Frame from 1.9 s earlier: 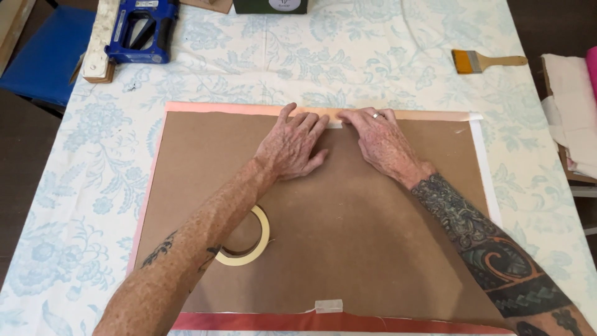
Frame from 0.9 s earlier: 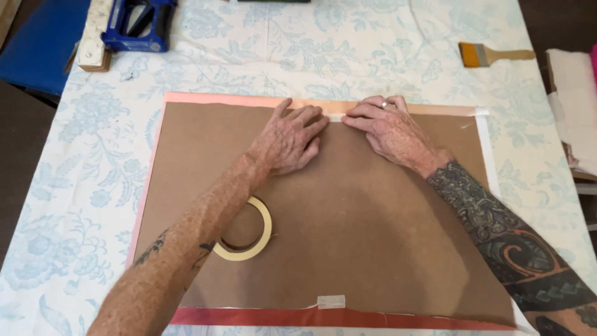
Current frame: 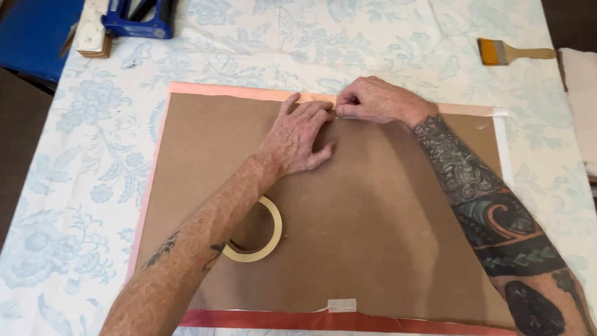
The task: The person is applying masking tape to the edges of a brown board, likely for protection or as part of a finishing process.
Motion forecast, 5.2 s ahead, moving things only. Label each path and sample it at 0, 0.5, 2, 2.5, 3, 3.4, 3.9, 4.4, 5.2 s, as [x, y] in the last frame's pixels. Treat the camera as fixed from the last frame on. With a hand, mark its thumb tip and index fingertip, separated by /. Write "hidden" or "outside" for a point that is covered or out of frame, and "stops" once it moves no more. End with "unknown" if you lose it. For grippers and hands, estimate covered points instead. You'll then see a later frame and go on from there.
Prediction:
roll of masking tape: [251, 229] [251, 229] [260, 232] [269, 235] [271, 239] [272, 237] [281, 226] [259, 203] [310, 223]
short strip of masking tape: hidden hidden [305, 251] [323, 252] [323, 249] [324, 249] [351, 276] [418, 306] [155, 211]
left hand: [333, 147]/[331, 121] [333, 147]/[326, 123] [282, 263]/[296, 238] [303, 257]/[303, 251] [300, 249]/[300, 247] [302, 248]/[304, 244] [315, 244]/[323, 229] [296, 219]/[297, 190] [161, 221]/[208, 219]
right hand: [336, 113]/[352, 119] [345, 119]/[361, 125] [318, 259]/[318, 237] [309, 262]/[312, 249] [307, 249]/[309, 241] [310, 250]/[311, 245] [341, 287]/[348, 268] [409, 315]/[422, 266] [162, 207]/[157, 198]

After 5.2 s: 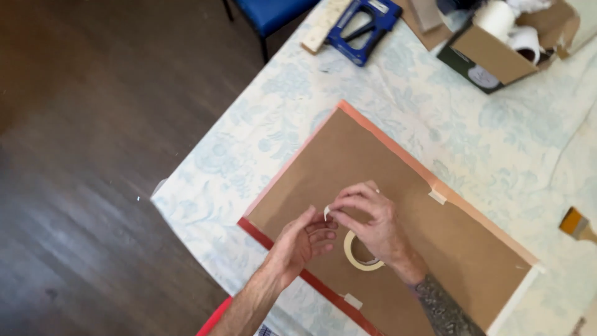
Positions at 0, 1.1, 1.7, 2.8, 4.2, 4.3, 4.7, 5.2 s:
short strip of masking tape: [327, 213] [306, 179] [298, 150] [295, 149] [297, 152] stops
left hand: [313, 207]/[331, 218] [304, 181]/[299, 174] [296, 155]/[292, 153] [297, 171]/[293, 163] [299, 164]/[297, 165] [299, 163]/[296, 164] [298, 162]/[293, 160] [299, 159]/[292, 159]
right hand: [331, 213]/[332, 207] [306, 179]/[300, 174] [295, 146]/[294, 147] [297, 141]/[296, 143] [299, 145]/[300, 147] stops

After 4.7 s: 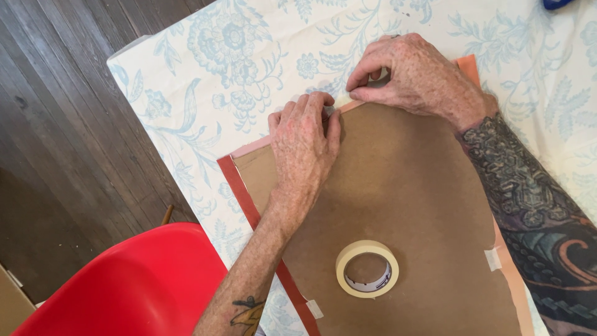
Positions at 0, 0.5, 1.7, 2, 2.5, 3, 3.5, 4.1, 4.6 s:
left hand: [336, 113]/[329, 107] [339, 109]/[328, 103] [344, 105]/[327, 107] [341, 104]/[327, 107] [341, 105]/[329, 100] [342, 103]/[333, 95] [342, 105]/[335, 100] [347, 111]/[338, 109] [340, 103]/[335, 107]
right hand: [355, 90]/[353, 93] [355, 90]/[352, 94] [357, 97]/[358, 83] [359, 93]/[356, 87] [365, 94]/[357, 92] [370, 91]/[359, 98] [362, 94]/[350, 95] [356, 96]/[364, 100] [356, 94]/[361, 92]

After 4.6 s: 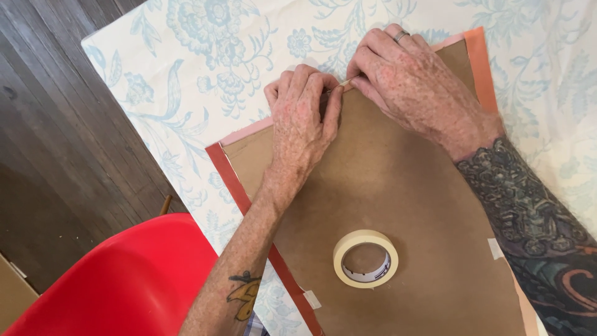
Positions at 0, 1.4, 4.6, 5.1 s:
right hand: [356, 76]/[362, 73] [353, 76]/[361, 81] outside outside

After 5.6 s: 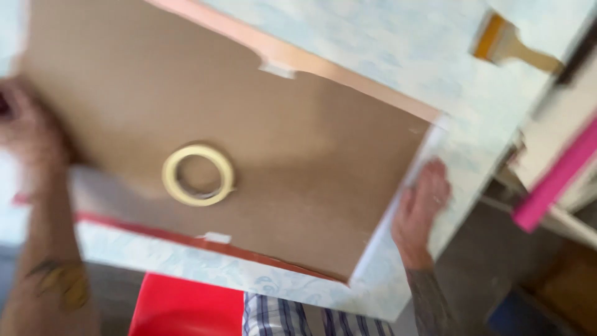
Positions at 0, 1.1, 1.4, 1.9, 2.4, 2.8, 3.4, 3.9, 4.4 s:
left hand: [10, 73]/[20, 89] [2, 78]/outside outside outside/[2, 86] outside/[5, 85] [8, 79]/[6, 86] [22, 86]/[11, 90] [23, 86]/[10, 90] [27, 96]/[8, 94]
right hand: [408, 187]/[424, 163] [7, 57]/outside [10, 59]/[10, 59] [10, 59]/[10, 58] [17, 69]/outside [8, 65]/[9, 61] [13, 68]/[10, 66] [22, 66]/[20, 67] [31, 64]/[20, 71]

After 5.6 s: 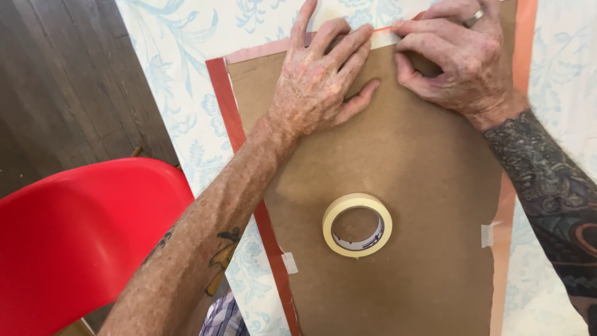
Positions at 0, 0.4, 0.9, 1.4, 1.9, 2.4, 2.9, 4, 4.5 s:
roll of masking tape: [357, 225] [357, 225] [357, 225] [357, 225] [357, 225] [357, 225] [357, 225] [362, 251] [377, 314]
left hand: [381, 78]/[371, 33] [382, 76]/[373, 39] [382, 75]/[371, 39] [382, 76]/[368, 41] [383, 74]/[371, 43] [382, 70]/[366, 42] [377, 75]/[371, 47] [355, 291]/[371, 283] outside
right hand: [402, 42]/[400, 46] [400, 47]/[388, 44] [402, 50]/[381, 34] [410, 43]/[409, 25] [424, 17]/[413, 25] [388, 35]/[399, 38] [408, 30]/[413, 44] [372, 288]/[392, 287] outside

